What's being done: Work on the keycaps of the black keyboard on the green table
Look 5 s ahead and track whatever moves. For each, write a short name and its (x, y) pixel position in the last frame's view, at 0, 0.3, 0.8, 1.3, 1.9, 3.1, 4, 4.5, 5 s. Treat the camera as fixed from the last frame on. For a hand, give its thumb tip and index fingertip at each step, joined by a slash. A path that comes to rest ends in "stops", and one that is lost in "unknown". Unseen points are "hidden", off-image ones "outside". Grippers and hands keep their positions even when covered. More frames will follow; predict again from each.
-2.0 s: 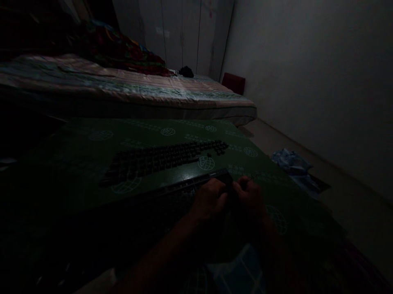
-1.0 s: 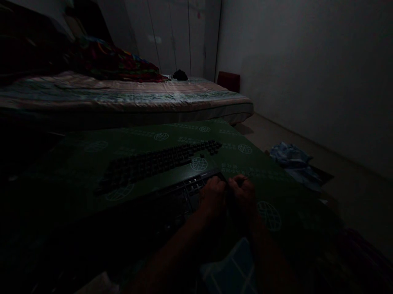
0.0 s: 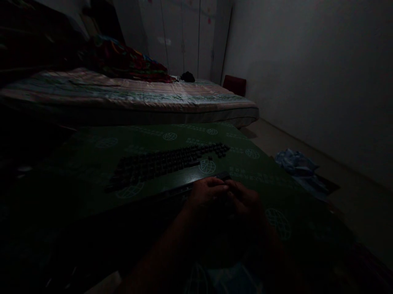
wire keycap puller: hidden hidden hidden hidden hidden (246, 148) (254, 229) (266, 265) outside
black keycap: (228, 189) (232, 192) (241, 171) (231, 157) (228, 153) (226, 152) hidden hidden hidden
left hand: (229, 189)/(225, 187) (233, 193)/(227, 189) (220, 180)/(218, 181) (217, 181)/(216, 184) (217, 182)/(216, 186) (220, 183)/(219, 185) (220, 159)/(219, 163) (179, 214)/(178, 215) outside
right hand: (229, 194)/(221, 186) (232, 196)/(225, 190) (242, 173)/(241, 171) (232, 160)/(230, 157) (229, 156)/(226, 154) (245, 141)/(241, 150) (262, 219)/(255, 226) (283, 269)/(270, 267) outside

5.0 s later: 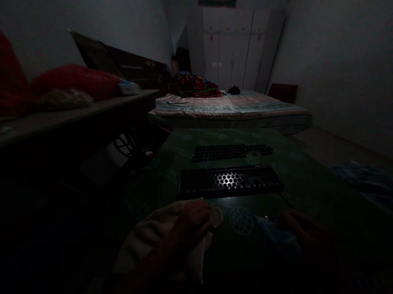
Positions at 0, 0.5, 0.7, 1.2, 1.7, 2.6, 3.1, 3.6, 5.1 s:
wire keycap puller: (276, 219) (258, 220) (244, 215) (200, 194) (196, 196) (186, 187) (182, 191) (185, 184) (189, 179)
left hand: (211, 221)/(214, 220) (196, 229)/(196, 234) (188, 228)/(188, 231) (174, 162)/(179, 163) (182, 222)/(184, 222) (174, 182)/(175, 180) (186, 178)/(188, 179) unknown
right hand: (281, 214)/(278, 219) (262, 218)/(258, 217) (254, 213)/(250, 214) (199, 193)/(203, 191) (194, 192)/(199, 192) (182, 186)/(186, 186) (179, 191)/(180, 190) (180, 183)/(185, 186) (185, 176)/(188, 181)

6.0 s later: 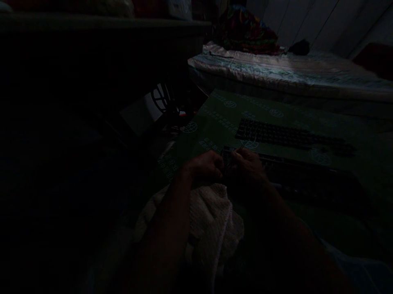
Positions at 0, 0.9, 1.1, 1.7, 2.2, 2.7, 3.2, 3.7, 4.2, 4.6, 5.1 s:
wire keycap puller: (235, 154) (240, 153) (240, 153) (240, 155) (238, 156) (254, 152) (256, 151) (251, 148) (246, 152) stops
black keycap: hidden hidden hidden hidden hidden (238, 164) (237, 167) (231, 167) (226, 160) stops
left hand: (220, 178)/(221, 175) (222, 179)/(222, 175) (222, 179)/(223, 175) (222, 179)/(223, 175) (222, 177)/(221, 176) (221, 176)/(221, 174) (225, 172)/(226, 172) (227, 160)/(224, 157) (225, 160)/(223, 157) (225, 154)/(224, 156) (225, 154)/(224, 156)
right hand: (231, 153)/(232, 159) (235, 151)/(235, 158) (233, 152)/(235, 158) (235, 152)/(235, 158) (238, 149)/(238, 156) (254, 143)/(250, 150) (260, 144)/(255, 150) (253, 142)/(247, 160) (229, 159)/(229, 154) (228, 162)/(231, 156) (228, 164)/(230, 156)

